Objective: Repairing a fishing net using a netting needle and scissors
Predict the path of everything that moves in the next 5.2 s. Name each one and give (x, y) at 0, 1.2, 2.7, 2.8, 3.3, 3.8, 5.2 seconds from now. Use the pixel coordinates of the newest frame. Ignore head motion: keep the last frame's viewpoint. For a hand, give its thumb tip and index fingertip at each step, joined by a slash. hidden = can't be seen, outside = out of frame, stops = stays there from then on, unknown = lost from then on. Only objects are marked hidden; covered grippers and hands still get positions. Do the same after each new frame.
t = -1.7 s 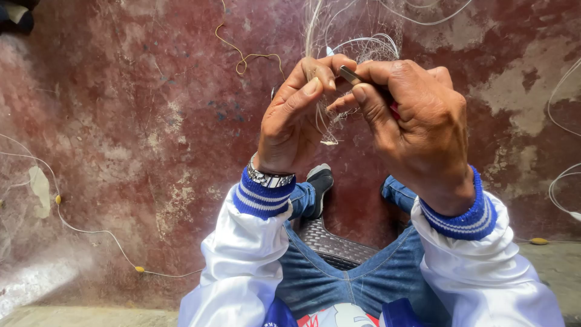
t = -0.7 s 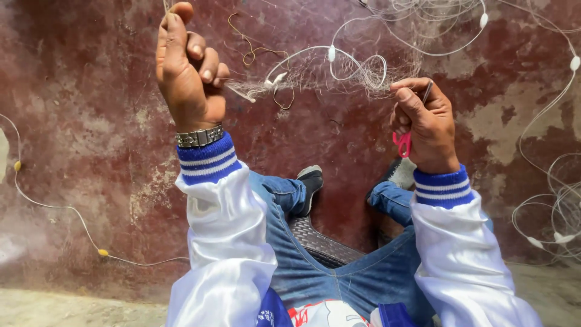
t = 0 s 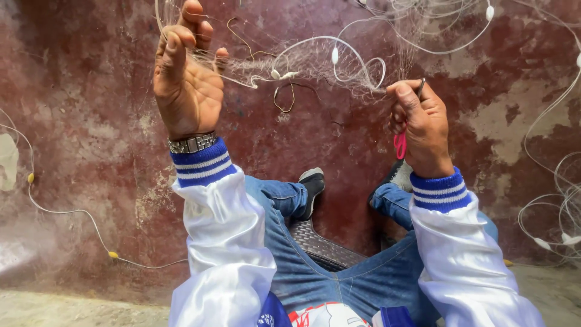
clear fishing net with white floats: (309, 65) (293, 77) (308, 83) (309, 83) (298, 86) (266, 108) (284, 135)
small pink-handled scissors: (402, 134) (399, 133) (402, 133) (403, 134) (409, 133) hidden (359, 289)
left hand: (178, 39)/(187, 45) (192, 32)/(209, 29) (208, 29)/(216, 29) (200, 27)/(210, 30) (193, 26)/(207, 27) (169, 61)/(181, 79) (202, 70)/(218, 69)
right hand: (400, 86)/(392, 92) (391, 89)/(390, 89) (389, 93)/(388, 92) (391, 93)/(388, 92) (419, 91)/(441, 54) outside (340, 276)/(336, 261)

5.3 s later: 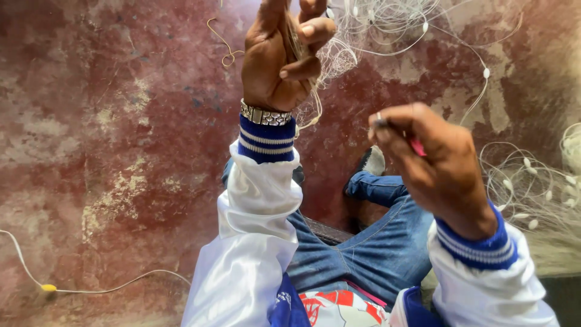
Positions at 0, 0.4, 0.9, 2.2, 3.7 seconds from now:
clear fishing net with white floats: (336, 56) (340, 48) (355, 39) (347, 25) (342, 71)
small pink-handled scissors: (409, 140) (367, 121) (387, 114) (396, 96) hidden
left hand: outside outside outside/(327, 2) (364, 51)/(331, 29) (330, 22)/(316, 29)
right hand: (378, 135)/(376, 124) (354, 84)/(352, 69) (371, 76)/(369, 65) (379, 68)/(391, 55) (359, 307)/(352, 284)

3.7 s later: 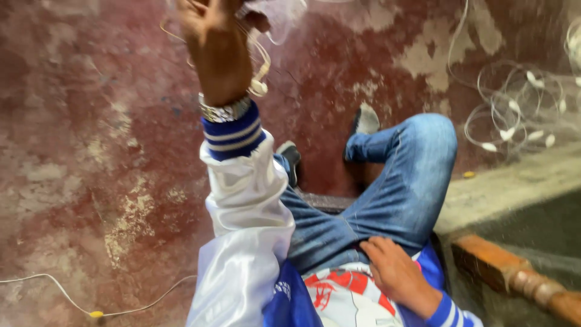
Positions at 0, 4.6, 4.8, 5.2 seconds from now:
clear fishing net with white floats: (272, 32) (224, 0) (237, 7) (296, 13)
pink plastic netting needle: hidden hidden (406, 202) (337, 6)

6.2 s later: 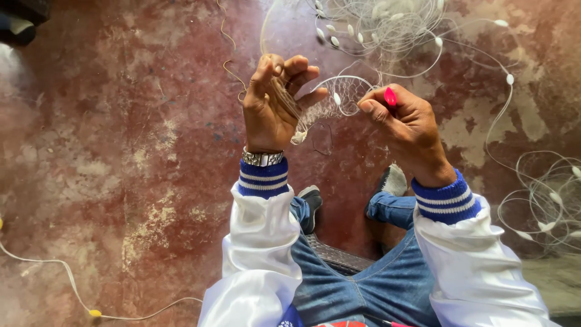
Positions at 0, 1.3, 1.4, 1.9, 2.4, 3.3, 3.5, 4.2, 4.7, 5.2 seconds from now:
clear fishing net with white floats: (336, 95) (310, 99) (306, 103) (320, 93) (316, 86) (325, 67) (349, 57) (389, 33) (391, 32) (387, 8)
pink plastic netting needle: (390, 97) (323, 74) (322, 72) (346, 46) (354, 36) (375, 85) (387, 101) (449, 24) (409, 42) (396, 43)
left hand: (267, 62)/(281, 73) (277, 66)/(258, 71) (278, 67)/(259, 68) (287, 73)/(264, 63) (285, 71)/(261, 61) (299, 68)/(277, 58) (333, 70)/(308, 55) (391, 64)/(363, 58) (376, 37)/(346, 39) (399, 42)/(368, 44)
right hand: (366, 104)/(363, 108) (312, 85)/(304, 92) (308, 89)/(309, 99) (320, 65)/(318, 67) (323, 58)/(325, 62) (378, 94)/(375, 86) (389, 111)/(386, 105) (447, 34)/(438, 28) (413, 57)/(418, 25) (406, 56)/(406, 29)

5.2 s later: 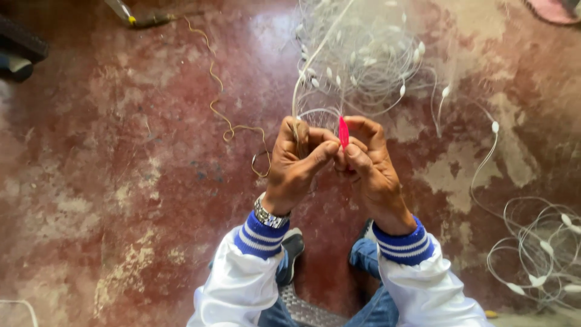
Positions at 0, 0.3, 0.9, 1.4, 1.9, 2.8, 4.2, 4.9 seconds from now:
clear fishing net with white floats: (325, 111) (329, 114) (318, 124) (314, 129) (317, 130) (327, 133) (329, 140) (324, 131)
pink plastic netting needle: (344, 134) (379, 136) (424, 125) (447, 119) (437, 122) (371, 144) (351, 158) (333, 156)
left hand: (338, 143)/(310, 142) (332, 142)/(306, 142) (317, 138)/(296, 135) (304, 136)/(286, 137) (305, 137)/(282, 139) (299, 140)/(285, 145) (311, 159)/(290, 153) (323, 164)/(297, 160)
right hand: (353, 148)/(353, 120) (381, 141)/(372, 132) (421, 131)/(406, 128) (441, 130)/(428, 125) (422, 133)/(420, 127) (347, 146)/(345, 144) (332, 157)/(331, 154) (340, 164)/(338, 147)

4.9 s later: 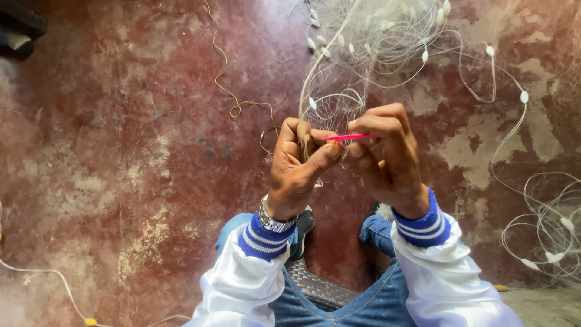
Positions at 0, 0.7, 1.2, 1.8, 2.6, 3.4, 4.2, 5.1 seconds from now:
clear fishing net with white floats: (338, 109) (332, 104) (331, 107) (328, 107) (336, 108) (331, 105) (326, 112) (335, 112)
pink plastic netting needle: (348, 137) (337, 160) (353, 132) (388, 150) (359, 169) (411, 190) (337, 130) (353, 211)
left hand: (335, 146)/(307, 141) (309, 128)/(283, 131) (322, 134)/(296, 135) (322, 140)/(294, 142) (344, 147)/(315, 153) (314, 135)/(297, 133) (291, 122)/(277, 133) (325, 132)/(306, 136)
right hand: (355, 146)/(353, 127) (342, 166)/(333, 170) (352, 139)/(349, 127) (380, 152)/(370, 133) (356, 171)/(342, 167) (413, 199)/(384, 181) (341, 137)/(334, 125) (351, 215)/(335, 194)

